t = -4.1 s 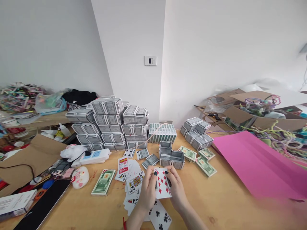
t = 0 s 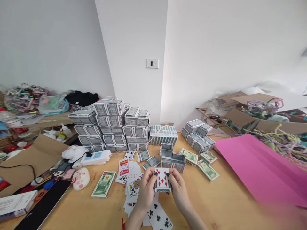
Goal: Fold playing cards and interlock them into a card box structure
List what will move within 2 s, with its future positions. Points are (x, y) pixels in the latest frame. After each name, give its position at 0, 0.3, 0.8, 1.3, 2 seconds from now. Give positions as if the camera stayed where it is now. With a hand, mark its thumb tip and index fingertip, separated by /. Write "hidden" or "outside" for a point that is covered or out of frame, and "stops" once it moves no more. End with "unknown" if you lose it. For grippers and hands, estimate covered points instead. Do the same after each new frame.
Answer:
right hand: (168, 174)/(166, 176) (168, 176)/(166, 174) (167, 174)/(164, 178) (165, 175)/(163, 180) (160, 178)/(160, 177)

